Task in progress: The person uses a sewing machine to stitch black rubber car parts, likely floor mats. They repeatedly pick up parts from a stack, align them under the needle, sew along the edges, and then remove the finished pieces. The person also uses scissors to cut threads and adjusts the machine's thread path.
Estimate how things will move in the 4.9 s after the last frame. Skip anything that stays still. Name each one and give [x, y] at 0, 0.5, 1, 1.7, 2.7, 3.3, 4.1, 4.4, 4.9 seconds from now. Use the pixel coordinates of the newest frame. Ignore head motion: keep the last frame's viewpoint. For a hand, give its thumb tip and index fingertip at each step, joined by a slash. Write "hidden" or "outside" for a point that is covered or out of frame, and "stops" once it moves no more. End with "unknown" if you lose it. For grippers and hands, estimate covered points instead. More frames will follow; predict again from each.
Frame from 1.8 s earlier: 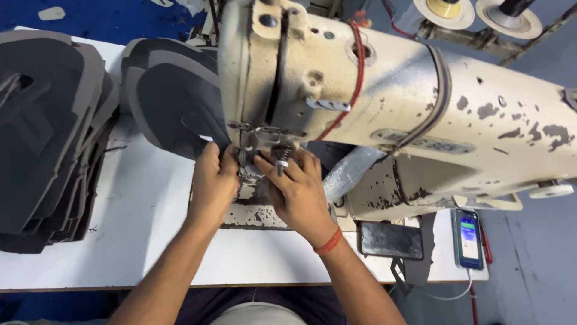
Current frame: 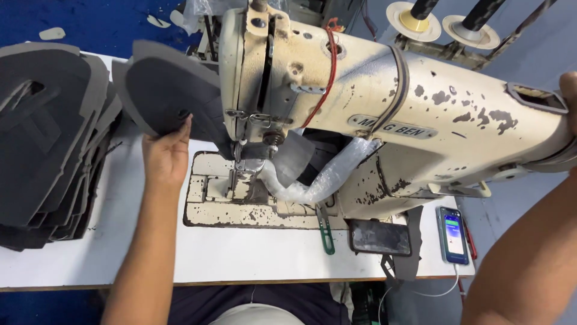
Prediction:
black shoe-upper panel with grey edge: [171, 95] [175, 125] stops
black shoe-upper panel with grey edge: [45, 126] [45, 126] outside [261, 211] [235, 260] [269, 227] [272, 249] [268, 254] [264, 255]
narrow black strip: hidden hidden hidden hidden [307, 173] [293, 197] [260, 256] stops
left hand: [186, 135]/[176, 115] [187, 181]/[176, 171] [67, 157]/[24, 139] [227, 278]/[214, 257] [222, 292]/[223, 279] [243, 254]/[244, 237] [255, 268]/[249, 244] [254, 278]/[254, 266] [256, 272]/[256, 268]

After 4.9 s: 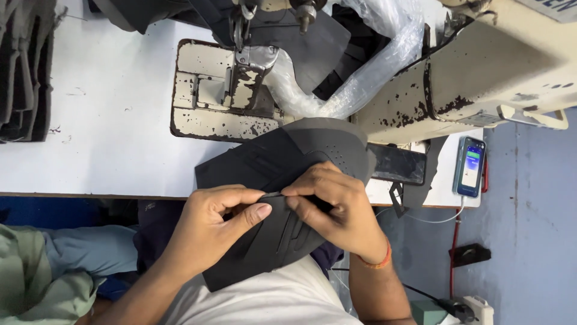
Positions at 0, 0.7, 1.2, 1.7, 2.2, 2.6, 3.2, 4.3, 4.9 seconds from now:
black shoe-upper panel with grey edge: [279, 190] [288, 197] [287, 195] [289, 186] [241, 126] [237, 108] [233, 110] [237, 89] [234, 96]
narrow black strip: [273, 194] [277, 198] [278, 196] [276, 183] [260, 181] [246, 180] [225, 178] stops
sewing machine reverse lever: [534, 117] [534, 117] [534, 117] [534, 117] [534, 117] [534, 117] [534, 117] [500, 148] [540, 140]
left hand: [269, 210]/[268, 204] [265, 216]/[267, 207] [273, 211]/[270, 196] [275, 197]/[276, 196] [244, 87]/[242, 82] [235, 64]/[235, 60] [235, 66]/[235, 61] [238, 75]/[238, 64] [230, 67]/[227, 57]
right hand: [294, 202]/[289, 193] [310, 210]/[297, 195] [292, 209]/[295, 196] [289, 193]/[292, 180] [268, 91]/[268, 68] [265, 64]/[265, 43] [264, 76]/[262, 53] [466, 137]/[497, 137] [262, 29]/[250, 19]

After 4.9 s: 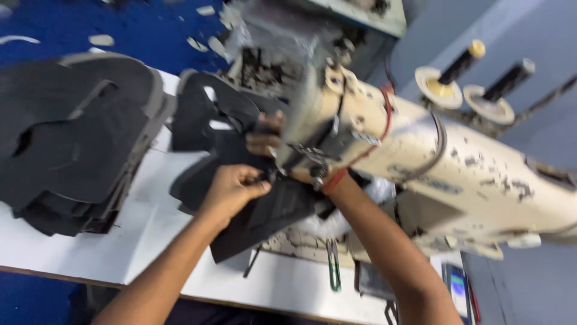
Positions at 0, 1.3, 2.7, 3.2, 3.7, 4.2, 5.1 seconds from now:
black shoe-upper panel with grey edge: [266, 203] [274, 208] [263, 195] [258, 190] [255, 181] [254, 182] [262, 168]
narrow black strip: [252, 262] [262, 256] [266, 239] [271, 228] [272, 220] [272, 215] [297, 201]
left hand: [267, 186]/[265, 180] [267, 192]/[264, 189] [261, 187]/[260, 178] [263, 177]/[262, 165] [265, 168]/[263, 156] [263, 169]/[261, 155] [263, 179]/[246, 175]
right hand: [287, 165]/[280, 159] [268, 220]/[279, 210] [273, 205]/[282, 184] [274, 194]/[283, 178] [275, 180]/[281, 168] [276, 181]/[282, 176] [273, 217]/[286, 192]

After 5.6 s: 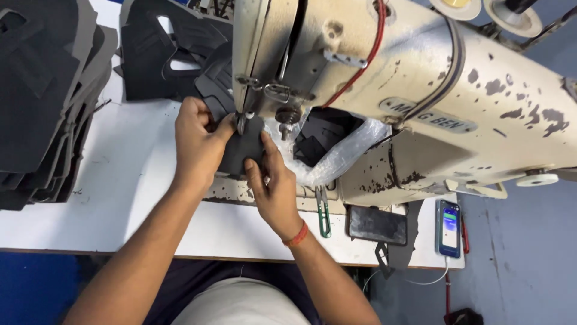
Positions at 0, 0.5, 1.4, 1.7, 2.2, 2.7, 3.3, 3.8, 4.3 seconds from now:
black shoe-upper panel with grey edge: [230, 117] [232, 114] [210, 173] [218, 175] [212, 168] [210, 164] [210, 156] [203, 148] [179, 155]
left hand: [233, 117]/[216, 112] [232, 113]/[218, 109] [214, 192]/[214, 189] [217, 158]/[201, 149] [214, 152]/[201, 145] [214, 143]/[203, 135] [218, 133]/[207, 123] [222, 118]/[211, 105] [248, 178]/[241, 171]
right hand: [248, 163]/[264, 132] [250, 161]/[266, 129] [254, 170]/[257, 148] [254, 169]/[256, 146] [252, 164]/[254, 141] [251, 174]/[255, 150] [252, 177]/[258, 143] [251, 161]/[262, 136] [242, 165]/[257, 136]

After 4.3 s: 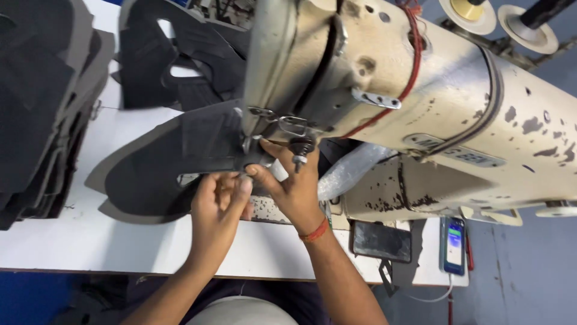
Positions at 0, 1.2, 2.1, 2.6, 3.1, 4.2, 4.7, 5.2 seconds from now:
black shoe-upper panel with grey edge: [180, 161] [184, 86] [183, 86] [183, 82] [185, 85] [183, 93] [167, 74] [143, 156]
left hand: [252, 186]/[245, 177] [237, 130]/[238, 141] [240, 127]/[233, 145] [241, 128]/[237, 141] [240, 129]/[236, 144] [239, 137]/[237, 150] [235, 135]/[234, 135] [195, 160]/[205, 131]
right hand: [246, 172]/[262, 143] [278, 176]/[272, 154] [554, 218]/[566, 218] unknown

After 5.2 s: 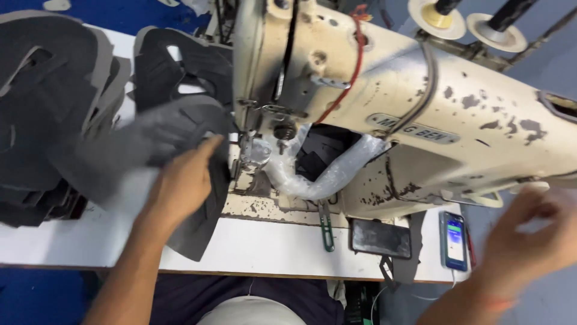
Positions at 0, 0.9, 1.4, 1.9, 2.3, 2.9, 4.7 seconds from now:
black shoe-upper panel with grey edge: [158, 162] [188, 173] [188, 176] [191, 71] [191, 86] stops
green thread snips: [325, 227] [282, 227] [234, 206] [293, 226] [279, 221] [272, 217] [288, 223]
left hand: [202, 164]/[210, 138] [228, 193]/[216, 159] [217, 206]/[210, 199] [172, 96]/[156, 91] [246, 141]/[234, 128] [235, 132]/[246, 113] [200, 157]/[202, 170]

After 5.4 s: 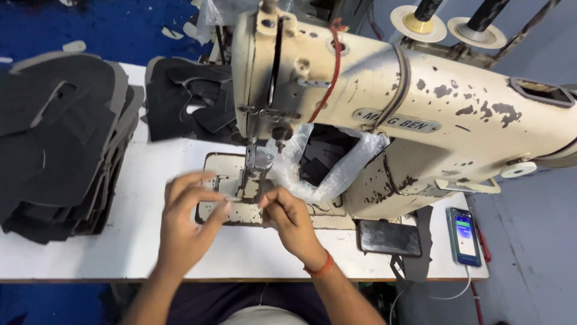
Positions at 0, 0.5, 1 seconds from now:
left hand: [228, 205]/[222, 199] [269, 286]/[274, 280] [257, 220]/[253, 224]
right hand: [269, 202]/[262, 206] [311, 285]/[308, 286] [349, 266]/[345, 266]

